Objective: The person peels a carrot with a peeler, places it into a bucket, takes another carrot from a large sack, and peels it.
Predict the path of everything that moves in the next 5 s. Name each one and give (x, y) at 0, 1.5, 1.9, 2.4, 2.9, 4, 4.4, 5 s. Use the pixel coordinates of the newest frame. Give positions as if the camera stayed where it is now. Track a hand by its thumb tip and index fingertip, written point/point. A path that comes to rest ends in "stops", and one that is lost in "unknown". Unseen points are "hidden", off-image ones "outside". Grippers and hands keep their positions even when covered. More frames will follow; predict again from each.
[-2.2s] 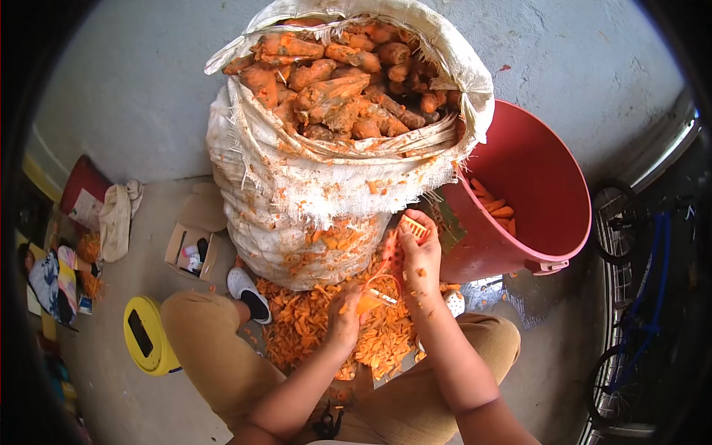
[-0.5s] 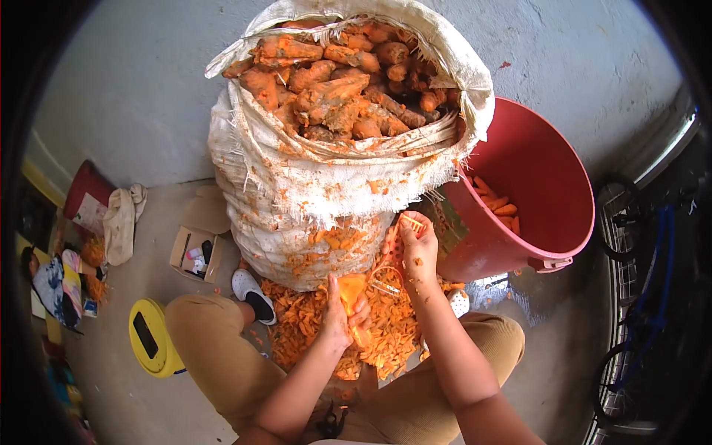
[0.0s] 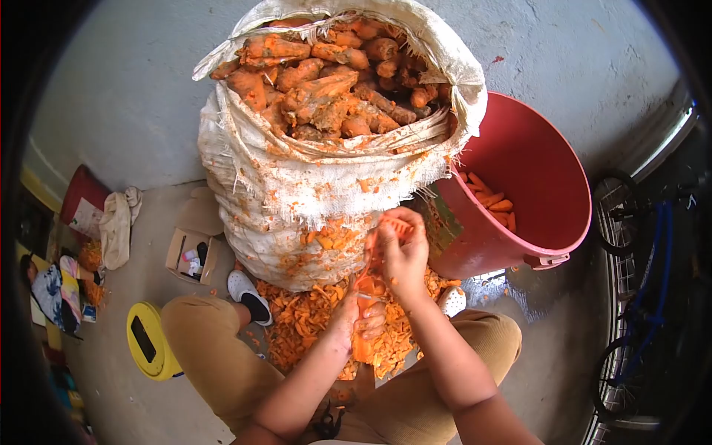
peeled carrot: (365, 317) (343, 334) (357, 313) (358, 316) (359, 319) (368, 303) (370, 313) (364, 316)
orange peeler: (376, 258) (408, 242) (387, 249) (407, 240) (409, 239) (396, 251) (394, 258) (391, 256)
left hand: (347, 276)/(378, 294) (342, 293)/(361, 318) (343, 277)/(370, 297) (351, 285)/(377, 279) (350, 290)/(376, 281) (382, 284)/(380, 279) (378, 292)/(386, 278) (373, 285)/(381, 276)
right hand: (388, 221)/(396, 215) (420, 202)/(419, 200) (406, 213)/(410, 210) (422, 209)/(425, 201) (426, 205)/(427, 201) (414, 220)/(408, 220) (402, 228)/(395, 231) (402, 226)/(394, 228)

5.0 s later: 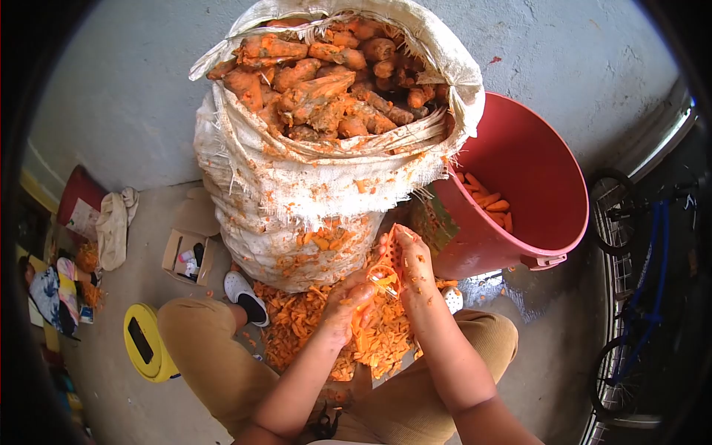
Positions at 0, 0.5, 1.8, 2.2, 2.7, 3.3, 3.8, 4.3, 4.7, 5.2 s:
peeled carrot: (362, 317) (362, 318) (367, 318) (364, 320) (357, 315) (368, 316) (364, 320) (353, 318) (362, 315) (367, 303)
orange peeler: (388, 257) (384, 261) (396, 255) (397, 254) (393, 245) (394, 249) (381, 261) (405, 234) (387, 244) (377, 254)
left hand: (370, 286)/(378, 278) (367, 289)/(374, 281) (377, 292)/(385, 276) (374, 285)/(378, 277) (343, 273)/(374, 293) (367, 281)/(383, 287) (361, 279)/(377, 295) (345, 280)/(366, 303) (356, 278)/(376, 291) (381, 306)/(381, 297)
right hand: (399, 227)/(391, 229) (393, 231)/(384, 233) (408, 219)/(402, 223) (408, 220)/(400, 223) (409, 212)/(412, 213) (411, 216)/(416, 209) (398, 229)/(403, 223) (421, 205)/(425, 200) (406, 214)/(410, 211) (394, 222)/(399, 213)

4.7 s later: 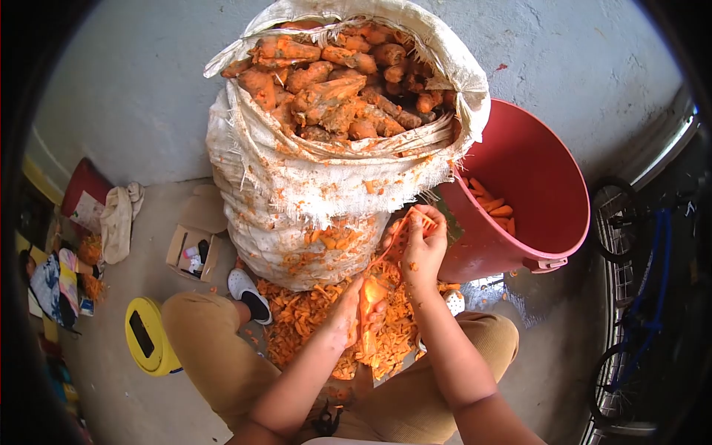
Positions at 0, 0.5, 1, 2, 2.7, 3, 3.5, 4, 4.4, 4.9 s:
peeled carrot: (368, 311) (374, 300) (369, 298) (369, 300) (368, 299) (358, 312) (372, 295) (356, 294) (362, 290) (365, 291)
orange peeler: (395, 243) (385, 251) (402, 239) (404, 242) (404, 238) (373, 267) (416, 239) (421, 243) (399, 249) (400, 250)
left hand: (363, 276)/(382, 289) (387, 303)/(386, 294) (380, 305)/(378, 288) (359, 297)/(375, 298) (364, 294)/(373, 298) (360, 291)/(369, 298) (365, 286)/(372, 304) (359, 302)/(361, 296) (365, 307)/(373, 299) (370, 305)/(371, 298)
right hand: (414, 214)/(417, 211) (402, 220)/(407, 213) (421, 208)/(425, 207) (425, 208)/(426, 208) (427, 208)/(431, 204) (389, 236)/(396, 228) (447, 200)/(451, 197) (441, 204)/(437, 201) (418, 212)/(417, 208) (417, 214)/(414, 214)

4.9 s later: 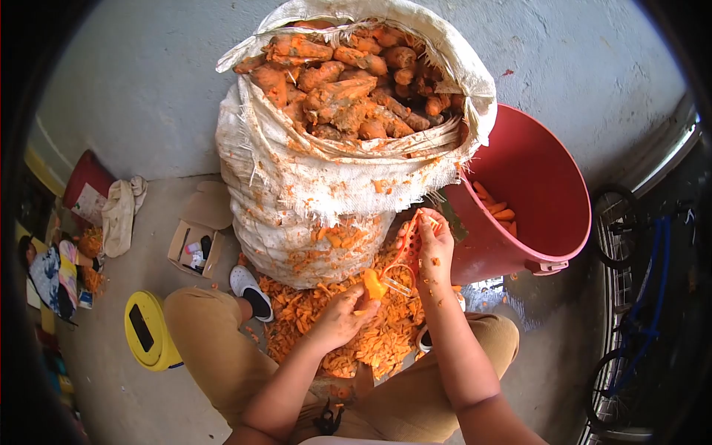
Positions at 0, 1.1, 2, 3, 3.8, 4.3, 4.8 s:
peeled carrot: (373, 288) (364, 304) (356, 322) (358, 319) (364, 319) (360, 332) (359, 320)
orange peeler: (408, 248) (429, 237) (391, 258) (477, 227) (391, 257) (477, 227) (427, 244)
left hand: (377, 302)/(377, 296) (363, 318)/(356, 302) (359, 279)/(374, 293) (361, 287)/(374, 306) (371, 282)/(381, 297) (369, 295)/(383, 315) (360, 281)/(380, 291)
right hand: (425, 213)/(422, 214) (453, 202)/(455, 203) (415, 224)/(413, 219) (511, 195)/(507, 195) (408, 228)/(415, 221) (505, 196)/(500, 193) (445, 206)/(441, 199)

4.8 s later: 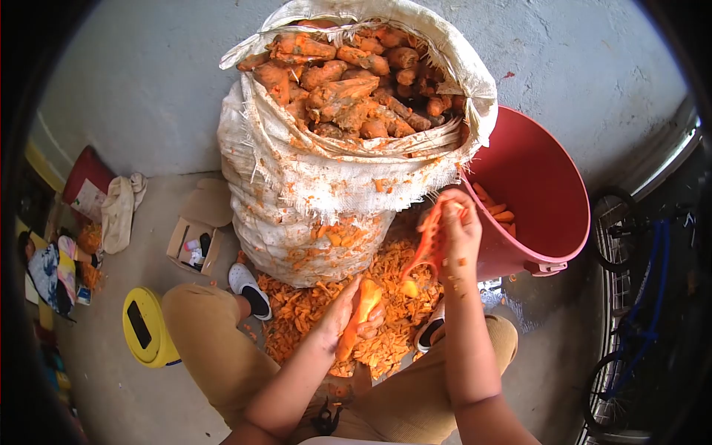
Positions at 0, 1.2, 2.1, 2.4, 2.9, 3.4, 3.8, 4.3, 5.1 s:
orange peeler: (427, 243) (417, 241) (404, 254) (396, 260) (400, 261) (416, 247) (412, 244) (401, 250) (410, 248)
left hand: (359, 279)/(380, 289) (386, 292)/(379, 282) (385, 302)/(389, 277) (379, 290)/(383, 273) (386, 284)/(390, 275) (372, 273)/(380, 278) (376, 299)/(384, 284) (381, 314)/(387, 294) (387, 319)/(385, 301)
right hand: (445, 204)/(442, 198) (438, 206)/(434, 203) (419, 218)/(411, 222) (407, 230)/(396, 233) (412, 233)/(402, 233) (440, 214)/(436, 215) (433, 211)/(429, 212) (417, 213)/(413, 212) (433, 210)/(432, 210)

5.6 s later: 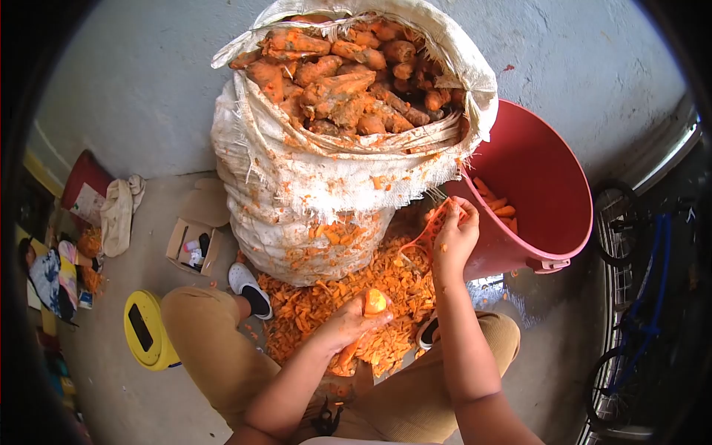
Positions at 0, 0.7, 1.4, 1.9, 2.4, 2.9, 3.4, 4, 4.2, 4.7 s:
peeled carrot: (363, 323) (365, 326) (357, 320) (358, 309) (362, 294) (382, 277) (398, 258) (408, 245) hidden hidden
orange peeler: (429, 231) (428, 234) (420, 232) (425, 235) (443, 240) (463, 243) (477, 252) (483, 255) (481, 255) (513, 255)
left hand: (392, 317)/(389, 306) (389, 327)/(383, 310) (380, 294)/(379, 293) (358, 281)/(383, 287) (362, 283)/(375, 285) (390, 284)/(394, 278) (381, 266)/(402, 289) (400, 269)/(407, 296) (429, 239)/(437, 262) (367, 252)/(377, 259)
right hand: (455, 200)/(453, 199) (452, 197)/(448, 200) (438, 204)/(439, 201) (443, 210)/(444, 206) (465, 211)/(463, 210) (485, 215)/(480, 215) (502, 220)/(494, 218) (507, 221)/(500, 221) (507, 221)/(498, 221) (543, 226)/(535, 221)

